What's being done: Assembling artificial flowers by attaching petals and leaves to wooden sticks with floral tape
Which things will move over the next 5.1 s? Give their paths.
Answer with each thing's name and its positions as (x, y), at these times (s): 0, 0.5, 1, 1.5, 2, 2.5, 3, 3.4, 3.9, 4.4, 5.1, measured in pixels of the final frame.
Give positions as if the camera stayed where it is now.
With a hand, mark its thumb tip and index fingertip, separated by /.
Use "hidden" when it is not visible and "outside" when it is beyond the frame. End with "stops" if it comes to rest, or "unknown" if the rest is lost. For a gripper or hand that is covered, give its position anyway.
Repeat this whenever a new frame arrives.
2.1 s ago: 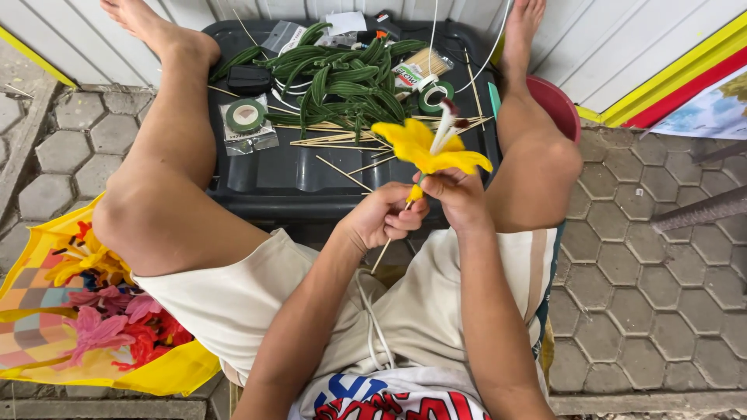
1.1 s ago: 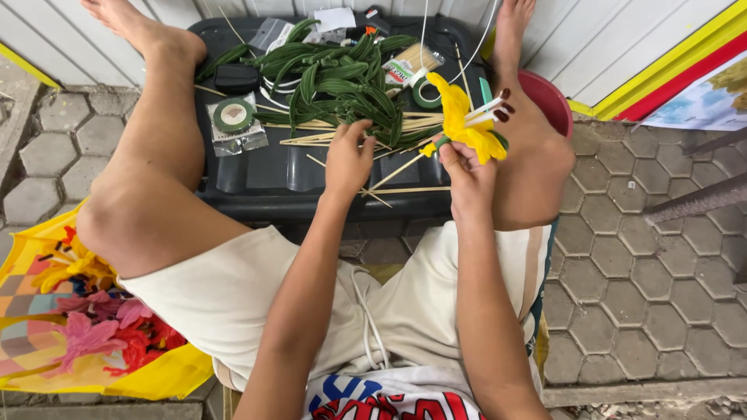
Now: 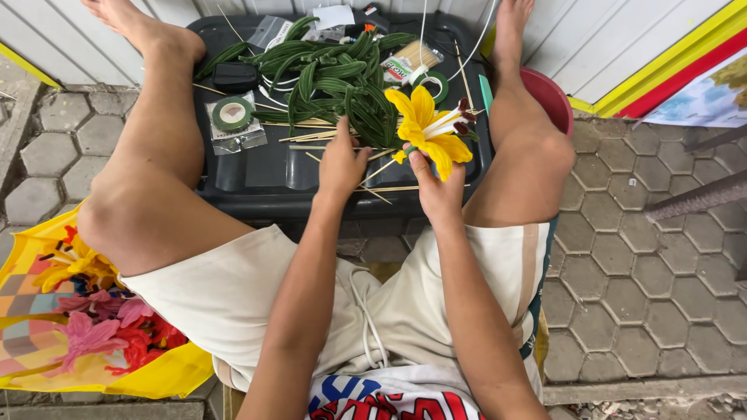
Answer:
yellow lily on a wooden stick: (427, 133) (430, 134) (411, 137) (418, 135) (426, 141) (425, 140) (420, 141) (433, 137) (438, 137) (422, 121) (424, 133)
green chenille leaf: (364, 114) (364, 109) (358, 97) (375, 95) (389, 95) (382, 101) (375, 100) (408, 78) (416, 76) (395, 90) (366, 111)
left hand: (368, 151)/(346, 120) (364, 138)/(355, 143) (390, 150)/(382, 145) (393, 150)/(384, 128) (399, 153)/(404, 141) (401, 157)/(402, 146) (397, 156)/(399, 149) (405, 162)/(415, 141) (406, 164)/(415, 140) (395, 153)/(404, 140) (402, 165)/(411, 170)
right hand: (409, 150)/(411, 149) (414, 151)/(418, 144) (400, 157)/(411, 145) (401, 161)/(408, 153) (405, 163)/(418, 149) (406, 162)/(420, 149) (403, 163)/(423, 149) (408, 162)/(421, 149) (414, 162)/(418, 155) (415, 148)/(419, 148) (423, 150)/(413, 170)

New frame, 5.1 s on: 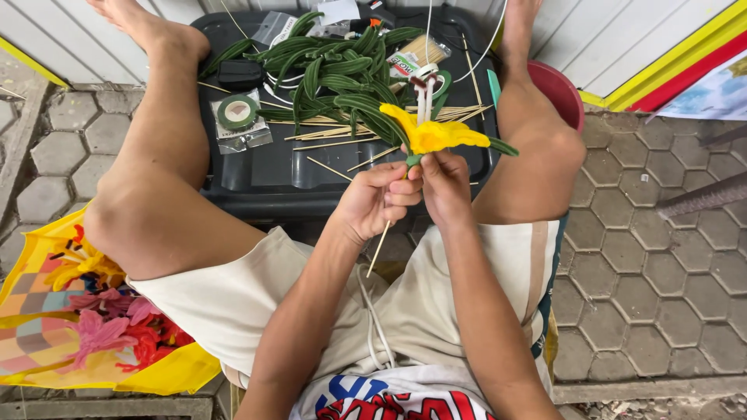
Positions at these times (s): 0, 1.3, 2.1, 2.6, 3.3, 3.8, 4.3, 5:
yellow lily on a wooden stick: (427, 134) (433, 139) (428, 123) (418, 119) (451, 141) (432, 124) (429, 127) (424, 143)
green chenille leaf: (368, 112) (377, 93) (392, 87) hidden hidden hidden hidden (369, 107)
left hand: (405, 166)/(414, 172) (403, 163)/(411, 183) (401, 157)/(400, 147) (393, 149)/(392, 155) (414, 172)/(417, 163) (400, 158)/(402, 155) (397, 160)/(403, 157) (398, 176)/(402, 191)
right hand: (426, 151)/(416, 172) (421, 161)/(418, 156) (410, 154)/(412, 143) (414, 148)/(412, 147) (426, 160)/(426, 152) (410, 166)/(418, 147) (408, 154)/(411, 141) (411, 173)/(400, 189)

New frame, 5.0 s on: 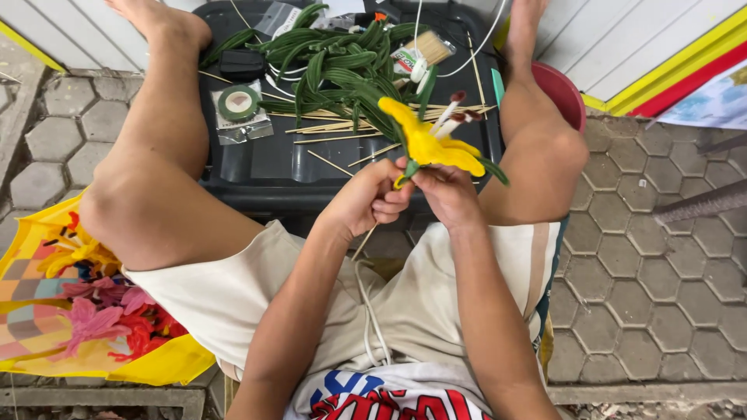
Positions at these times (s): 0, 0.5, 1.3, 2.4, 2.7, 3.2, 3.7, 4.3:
yellow lily on a wooden stick: (430, 142) (448, 129) (415, 133) (404, 134) (403, 133) (466, 109) (470, 116) (469, 110)
green chenille leaf: (376, 105) (410, 67) (426, 162) (406, 143) (380, 136) (442, 88) (500, 149) (486, 129)
left hand: (403, 175)/(406, 190) (408, 161)/(412, 156) (414, 163)/(404, 156) (397, 154)/(408, 165) (393, 153)/(406, 162) (434, 177)/(425, 161) (410, 162)/(413, 159) (429, 171)/(423, 163)
right hand: (416, 172)/(404, 188) (423, 154)/(429, 141) (399, 167)/(409, 166) (395, 181)/(397, 176) (396, 179)/(397, 176) (439, 146)/(437, 147) (431, 151)/(431, 146) (436, 151)/(432, 149)

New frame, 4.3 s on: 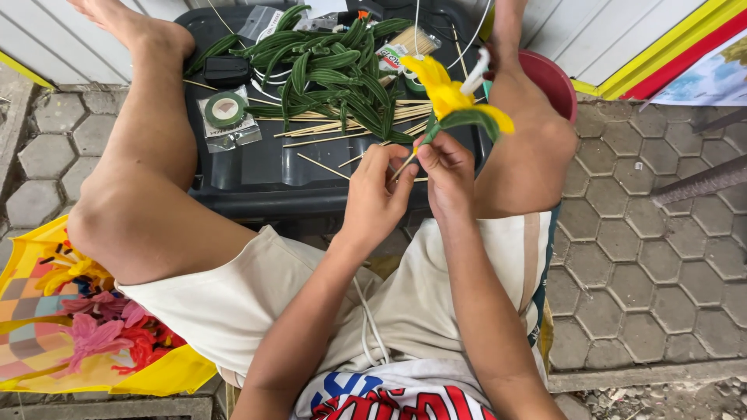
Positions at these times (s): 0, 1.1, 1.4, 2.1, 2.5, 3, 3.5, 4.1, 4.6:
yellow lily on a wooden stick: (451, 99) (447, 102) (473, 111) (460, 106) (461, 107) (462, 94) (485, 105) (466, 94) (469, 96)
green chenille leaf: (469, 118) (459, 120) (487, 134) (510, 151) (513, 150) (428, 53) (492, 119) (516, 132) (470, 110)
left hand: (413, 164)/(408, 156) (398, 159)/(407, 164) (405, 162)/(403, 162) (399, 161)/(400, 161) (401, 159)/(410, 172) (399, 161)/(401, 164) (418, 168)/(409, 164) (398, 165)/(397, 148) (414, 169)/(412, 162)

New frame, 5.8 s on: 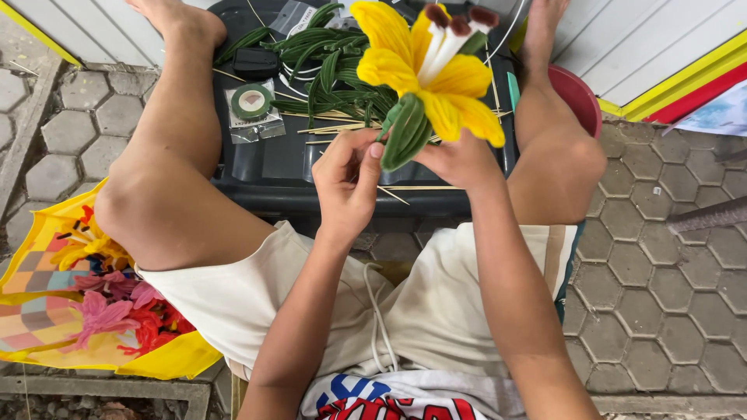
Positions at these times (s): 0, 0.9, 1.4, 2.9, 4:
yellow lily on a wooden stick: (425, 82) (476, 88) (480, 88) (386, 55) hidden
green chenille leaf: (405, 131) (539, 148) (481, 93) hidden hidden
left hand: (375, 143)/(386, 135) (400, 147)/(402, 141) (419, 165)/(417, 148) (356, 122)/(384, 138) outside
right hand: (405, 128)/(394, 125) (414, 144)/(416, 142) (418, 152)/(422, 150) (364, 195)/(367, 193) outside

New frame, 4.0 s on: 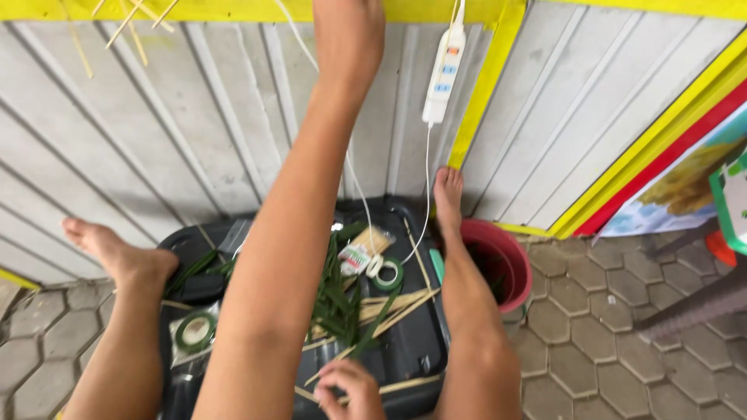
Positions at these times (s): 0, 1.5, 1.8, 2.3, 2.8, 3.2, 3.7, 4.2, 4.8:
bunch of pink and red flower heads: outside outside outside outside outside outside outside outside (125, 400)
left hand: (343, 27)/(352, 17) (173, 241)/(182, 240) (111, 351)/(122, 341) outside outside outside outside outside outside/(107, 386)
right hand: (442, 174)/(446, 169) (300, 276)/(303, 278) (300, 296)/(301, 298) (294, 340)/(297, 337) (316, 389)/(317, 387) (320, 392)/(320, 389) (314, 393)/(314, 391) (315, 393)/(316, 391) (301, 400)/(305, 395)

